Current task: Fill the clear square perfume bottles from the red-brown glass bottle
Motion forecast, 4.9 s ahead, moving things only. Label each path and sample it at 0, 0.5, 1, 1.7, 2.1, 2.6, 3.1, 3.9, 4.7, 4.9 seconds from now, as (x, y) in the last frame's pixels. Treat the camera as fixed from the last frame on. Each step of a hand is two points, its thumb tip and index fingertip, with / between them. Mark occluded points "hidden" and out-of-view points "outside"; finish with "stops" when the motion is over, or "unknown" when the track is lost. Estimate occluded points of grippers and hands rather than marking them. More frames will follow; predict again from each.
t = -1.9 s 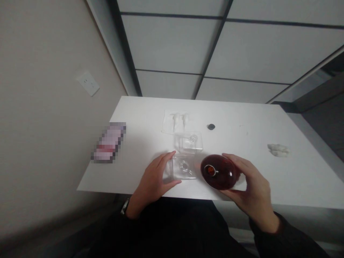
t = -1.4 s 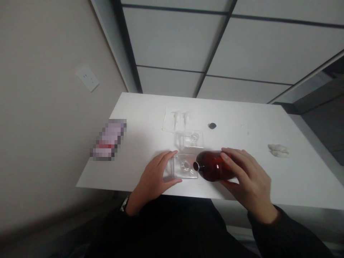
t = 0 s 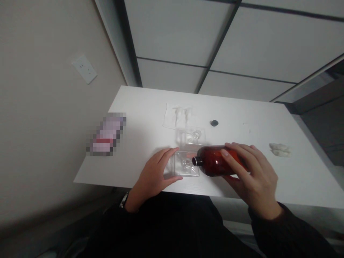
red-brown glass bottle: (218, 161) (218, 161) (220, 161) (223, 160) (224, 159) (225, 159) (226, 159) (230, 158) stops
right hand: (222, 161)/(222, 150) (222, 161)/(219, 150) (223, 161)/(220, 151) (226, 160)/(226, 149) (227, 160)/(227, 149) (228, 160)/(226, 150) (230, 159)/(227, 150) (234, 158)/(228, 151) stops

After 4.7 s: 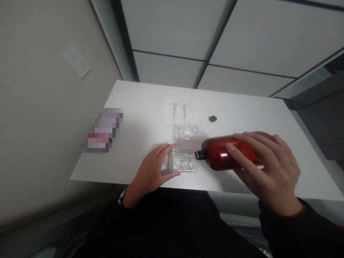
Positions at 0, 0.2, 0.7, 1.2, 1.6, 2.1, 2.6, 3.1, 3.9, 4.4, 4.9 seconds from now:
red-brown glass bottle: (232, 152) (232, 152) (223, 154) (239, 158) (241, 161) (242, 160) (244, 160) (236, 150) (232, 147) (232, 146) (235, 146)
clear square perfume bottle: (184, 159) (184, 159) (185, 159) (179, 167) (179, 148) (199, 145) (187, 168) stops
clear square perfume bottle: (189, 133) (189, 133) (189, 133) (189, 133) (189, 133) (189, 133) (196, 142) (200, 156) stops
left hand: (179, 172)/(177, 145) (179, 172)/(177, 145) (179, 172)/(177, 145) (163, 166)/(165, 143) (161, 145)/(161, 123) (183, 144)/(186, 107) (187, 149)/(189, 114) (193, 175)/(181, 118) (168, 134)/(166, 120) (152, 137)/(144, 162) (145, 144)/(142, 165)
right hand: (235, 153)/(229, 146) (235, 152)/(229, 145) (226, 154)/(227, 139) (223, 166)/(245, 148) (230, 168)/(247, 149) (230, 167)/(245, 147) (231, 167)/(247, 149) (231, 156)/(247, 137) (232, 149)/(234, 135) (234, 148)/(230, 136) (235, 147)/(233, 134)

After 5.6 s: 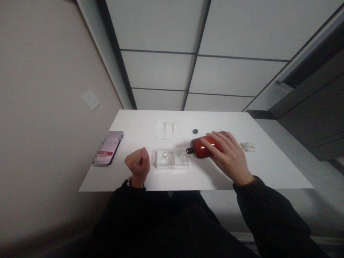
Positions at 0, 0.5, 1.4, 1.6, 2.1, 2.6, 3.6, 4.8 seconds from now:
right hand: (211, 148)/(200, 138) (213, 147)/(201, 138) (215, 146)/(202, 137) (216, 145)/(202, 137) (217, 144)/(203, 137) (217, 144)/(202, 137) (218, 143)/(201, 136) (212, 144)/(192, 140)

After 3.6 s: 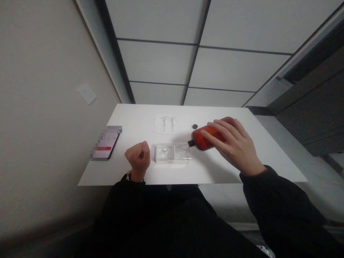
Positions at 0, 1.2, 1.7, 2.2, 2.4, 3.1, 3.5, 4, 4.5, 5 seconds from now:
red-brown glass bottle: (211, 135) (203, 136) (202, 135) (202, 138) (200, 134) (177, 131) (175, 129) (174, 128) stops
right hand: (218, 138)/(201, 130) (211, 138)/(192, 134) (208, 136)/(189, 135) (204, 144)/(200, 129) (198, 143)/(199, 125) (181, 132)/(169, 126) (178, 130)/(166, 126) (178, 130)/(162, 131) (180, 129)/(161, 131) (180, 129)/(159, 132)

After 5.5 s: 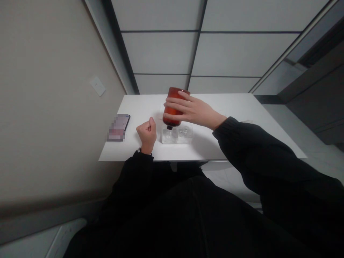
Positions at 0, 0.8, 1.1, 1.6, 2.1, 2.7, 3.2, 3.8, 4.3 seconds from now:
red-brown glass bottle: (176, 107) (184, 112) (197, 112) (199, 108) (199, 108) (196, 108) (196, 108) (197, 108) (202, 110)
right hand: (186, 111)/(162, 116) (188, 114)/(179, 105) (198, 115)/(189, 108) (204, 114)/(187, 112) (202, 115)/(184, 113) (200, 116)/(181, 119) (203, 115)/(179, 123) (197, 121)/(181, 118) (204, 118)/(194, 106)

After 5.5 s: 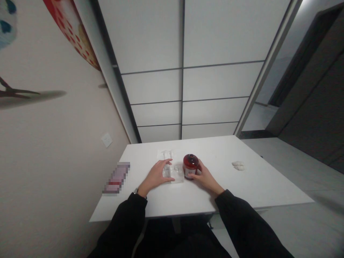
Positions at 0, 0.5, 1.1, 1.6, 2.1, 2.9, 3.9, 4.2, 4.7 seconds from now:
white spray pump: (164, 154) (164, 155) (159, 153) (160, 170) stops
left hand: (175, 181)/(172, 161) (167, 149)/(165, 150) (161, 153)/(160, 146) (165, 171)/(164, 168) (168, 181)/(166, 168) (168, 180)/(166, 166) (168, 179)/(166, 170) stops
right hand: (187, 176)/(189, 158) (198, 145)/(205, 152) stops

